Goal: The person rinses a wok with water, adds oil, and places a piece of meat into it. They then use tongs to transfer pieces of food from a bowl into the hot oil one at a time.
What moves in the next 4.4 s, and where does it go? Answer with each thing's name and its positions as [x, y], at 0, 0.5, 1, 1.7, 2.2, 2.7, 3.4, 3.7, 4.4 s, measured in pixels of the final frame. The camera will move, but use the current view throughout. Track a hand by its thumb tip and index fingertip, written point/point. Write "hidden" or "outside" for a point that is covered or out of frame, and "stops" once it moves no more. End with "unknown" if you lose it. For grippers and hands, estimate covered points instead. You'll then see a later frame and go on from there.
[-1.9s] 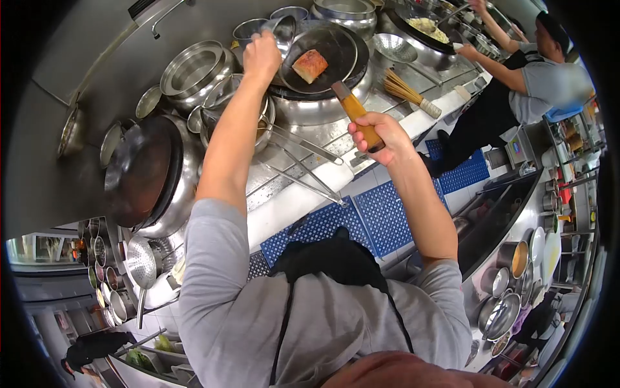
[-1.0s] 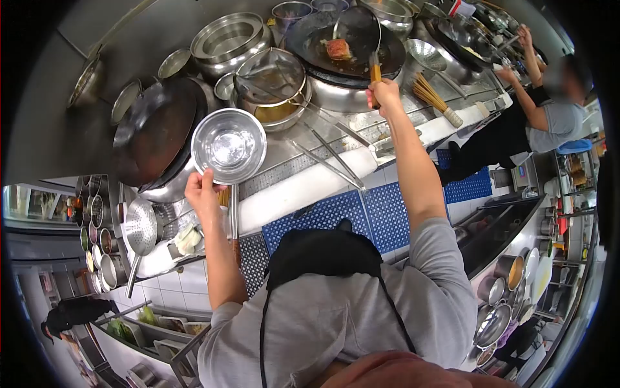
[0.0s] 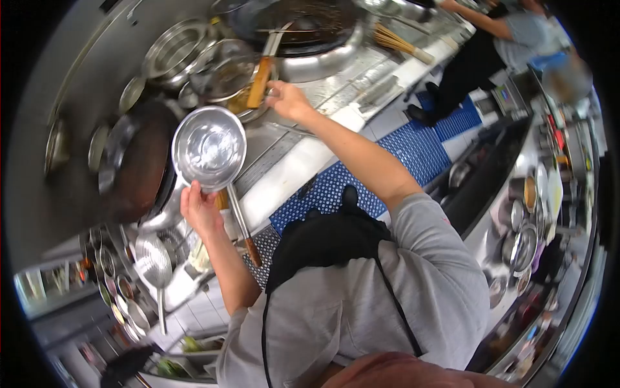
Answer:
empty steel bowl: [209, 147] [374, 167] [476, 276] [481, 279] stops
beige cloth: hidden hidden hidden [231, 255] [231, 255] [236, 260] [239, 249] [248, 259] [237, 253]
left hand: [193, 182]/[195, 191] [327, 164]/[323, 169] [394, 223]/[396, 225] [319, 263]/[323, 249] [249, 284]/[251, 275] [236, 267]/[240, 273] [238, 266]/[230, 255] [246, 262]/[252, 256] [221, 294]/[223, 293]
right hand: [270, 100]/[270, 87] [400, 186]/[401, 189] [463, 286]/[460, 285] [334, 255]/[329, 252] [300, 258]/[312, 261] [223, 238]/[231, 228] [274, 258]/[278, 253] [249, 270]/[256, 261] [292, 294]/[299, 290]

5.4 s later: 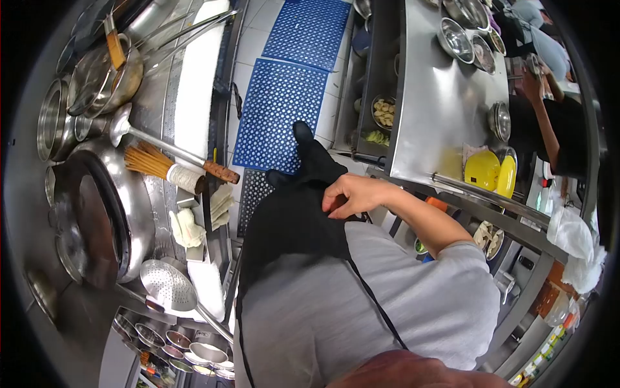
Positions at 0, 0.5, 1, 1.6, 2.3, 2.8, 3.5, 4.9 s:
left hand: [249, 284]/[247, 286] [249, 279]/[245, 282] [247, 284]/[246, 283] outside [257, 231]/[260, 244] [274, 275]/[276, 281] [269, 220]/[266, 216] [278, 191]/[275, 177]
right hand: [334, 217]/[335, 213] [358, 223]/[361, 221] [293, 191]/[292, 190] [302, 197]/[304, 188] [355, 201]/[356, 194] [359, 194]/[359, 187] [368, 140]/[374, 141] [370, 139]/[377, 143]

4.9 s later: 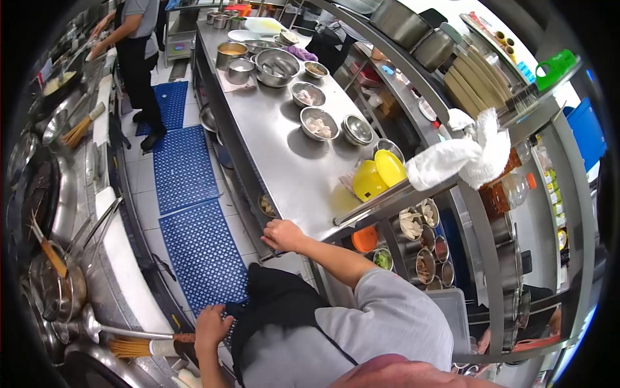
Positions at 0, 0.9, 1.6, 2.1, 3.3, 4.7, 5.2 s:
wire skimmer with wooden handle: [38, 232] [38, 232] [38, 234] [43, 250] [43, 249] [34, 234] [39, 249]
left hand: [230, 318]/[222, 310] [199, 250]/[197, 251] [60, 255]/[49, 254] [64, 271]/[55, 269] [62, 261]/[50, 259] [47, 211]/[34, 211] [141, 177]/[138, 166]
right hand: [265, 238]/[272, 237] [241, 223]/[247, 220] [212, 179]/[215, 177] [208, 178]/[211, 176] [235, 148]/[238, 150] [239, 145]/[243, 149] [279, 105]/[273, 111]

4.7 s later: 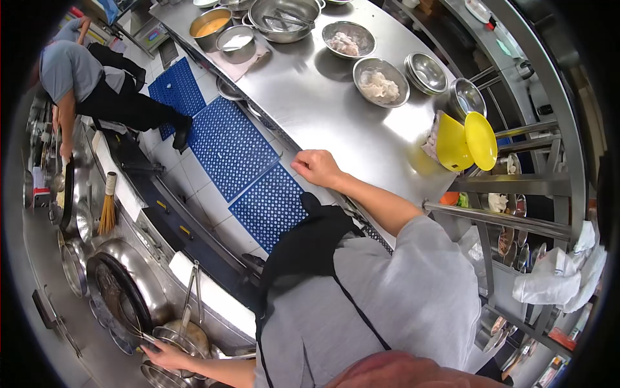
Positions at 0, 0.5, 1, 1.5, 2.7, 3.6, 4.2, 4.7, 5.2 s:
wire skimmer with wooden handle: [141, 335] [153, 340] stops
steel bowl of battered food: [381, 82] [381, 82] [377, 85] [331, 112] [236, 184] [167, 303] [217, 369] [222, 361] [177, 353]
long metal tongs: [195, 294] [195, 294] [195, 294] [195, 294] [195, 294] [192, 298] [190, 300] [165, 272] [149, 250]
left hand: [152, 339]/[142, 345] [212, 270]/[199, 255] [258, 258]/[249, 246] [259, 241]/[250, 227] [234, 219]/[236, 217] [188, 326]/[184, 324] [239, 366]/[239, 367] [246, 358]/[247, 359] [202, 352]/[201, 352]
right hand: [295, 164]/[301, 164] [320, 80]/[314, 87] [368, 99]/[364, 104] [357, 122]/[355, 129] [259, 179]/[268, 182] [155, 232]/[162, 227] [196, 282]/[189, 288] [159, 267]/[154, 260] [147, 238]/[137, 233]

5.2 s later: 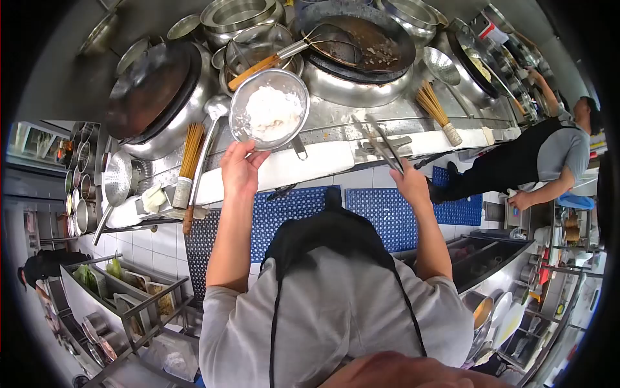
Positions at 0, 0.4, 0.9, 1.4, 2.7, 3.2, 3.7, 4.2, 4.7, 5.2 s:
steel bowl of battered food: [269, 109] [260, 116] [257, 119] [289, 89] [285, 81] [293, 73] [314, 83] [293, 71] [299, 72] [328, 81]
long metal tongs: [380, 145] [367, 116] [307, 124] [356, 94] [350, 56] [377, 70] [387, 30] [351, 46] [370, 61] [390, 34]
left hand: [250, 142]/[250, 138] [247, 145]/[246, 145] [247, 147]/[246, 160] [271, 110]/[265, 119] [273, 105]/[268, 114] [281, 97]/[275, 108] [298, 102]/[292, 109] [284, 93]/[279, 102] [291, 91]/[286, 102] [310, 97]/[304, 106]
right hand: [395, 168]/[406, 158] [396, 159]/[405, 141] [371, 146]/[366, 121] [414, 134]/[416, 107] [399, 76]/[400, 55] [422, 93]/[422, 72] [409, 46]/[415, 44] [395, 60]/[396, 43] [422, 88]/[423, 67] [413, 47]/[415, 45]

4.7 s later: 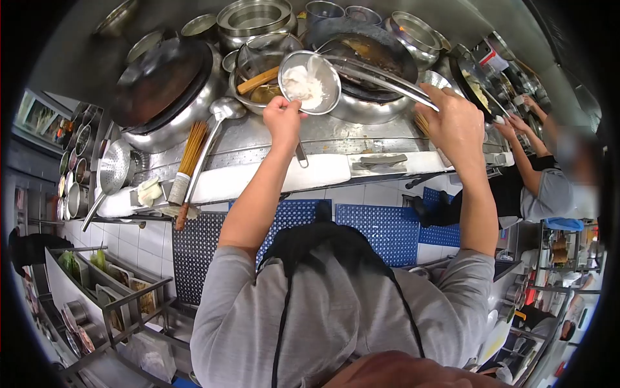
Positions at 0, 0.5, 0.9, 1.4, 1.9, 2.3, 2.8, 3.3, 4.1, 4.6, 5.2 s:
steel bowl of battered food: [309, 82] [336, 95] [311, 84] [314, 85] [326, 67] [335, 84] [321, 96] [314, 88] [342, 89] [333, 94] [315, 88]
long metal tongs: [380, 79] [397, 55] [383, 47] [372, 90] [404, 57] [411, 56] [398, 51] [362, 104] [425, 68] [401, 48] [371, 91]
left hand: [299, 100]/[294, 110] [317, 108]/[310, 116] [300, 103]/[295, 111] [303, 106]/[298, 116] [316, 85]/[310, 92] [320, 100]/[315, 105] [306, 113]/[301, 120] [301, 109]/[296, 119] [327, 102]/[322, 108] [316, 109]/[310, 116] [302, 107]/[296, 116]
right hand: [424, 107]/[426, 88] [416, 69]/[418, 68] [410, 64]/[417, 57] [418, 114]/[420, 97] [438, 98]/[445, 85] [439, 85]/[446, 81] [416, 70]/[427, 71] [409, 126]/[412, 110] [450, 97]/[457, 91] [417, 67]/[425, 68] [412, 112]/[417, 99]

